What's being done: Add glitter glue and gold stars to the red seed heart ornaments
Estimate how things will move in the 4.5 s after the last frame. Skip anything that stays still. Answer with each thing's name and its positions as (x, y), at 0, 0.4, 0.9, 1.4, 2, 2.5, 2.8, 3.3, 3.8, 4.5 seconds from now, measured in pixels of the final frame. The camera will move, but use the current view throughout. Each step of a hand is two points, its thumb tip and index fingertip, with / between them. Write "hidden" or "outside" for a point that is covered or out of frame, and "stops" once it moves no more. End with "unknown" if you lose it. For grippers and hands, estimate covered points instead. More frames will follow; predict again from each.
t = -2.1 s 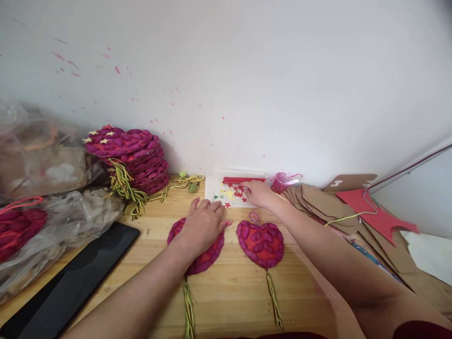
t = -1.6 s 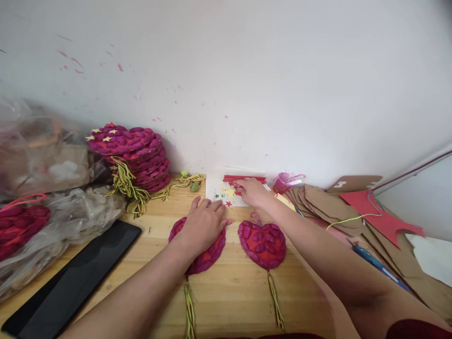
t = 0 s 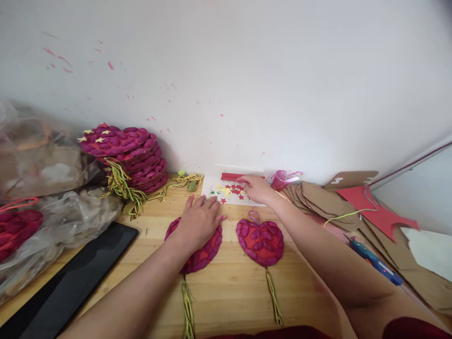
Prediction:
right hand: (243, 183)/(235, 181) (245, 188)/(238, 182) (224, 183)/(220, 185) (234, 185)/(229, 186) (233, 190)/(225, 189) (248, 192)/(242, 191) (256, 195)/(249, 192) (253, 193)/(246, 192) (254, 193)/(248, 191) (251, 192)/(244, 192)

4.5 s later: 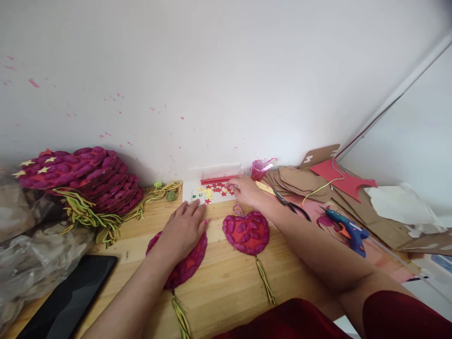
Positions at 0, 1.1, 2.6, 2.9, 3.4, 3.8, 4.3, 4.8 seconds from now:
right hand: (232, 187)/(226, 189) (240, 189)/(232, 188) (242, 191)/(236, 192) (238, 193)/(235, 192) stops

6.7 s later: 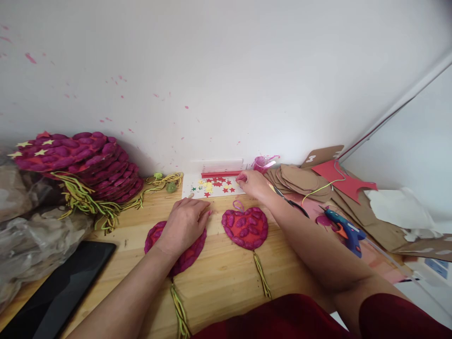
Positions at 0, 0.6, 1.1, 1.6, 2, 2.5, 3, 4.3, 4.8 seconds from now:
small gold star sticker: hidden hidden (233, 183) (217, 201) (217, 202) stops
left hand: (207, 212)/(210, 209) (208, 213)/(210, 212) (208, 211)/(211, 208) (216, 205)/(214, 207) (215, 205)/(215, 208) (216, 205)/(215, 208) (217, 205)/(216, 209) (219, 208)/(218, 207) (218, 208)/(218, 212)
right hand: (240, 181)/(237, 181) (234, 185)/(232, 186) (235, 184)/(233, 185) (222, 202)/(220, 203) (222, 204)/(220, 204) (221, 208)/(219, 205) stops

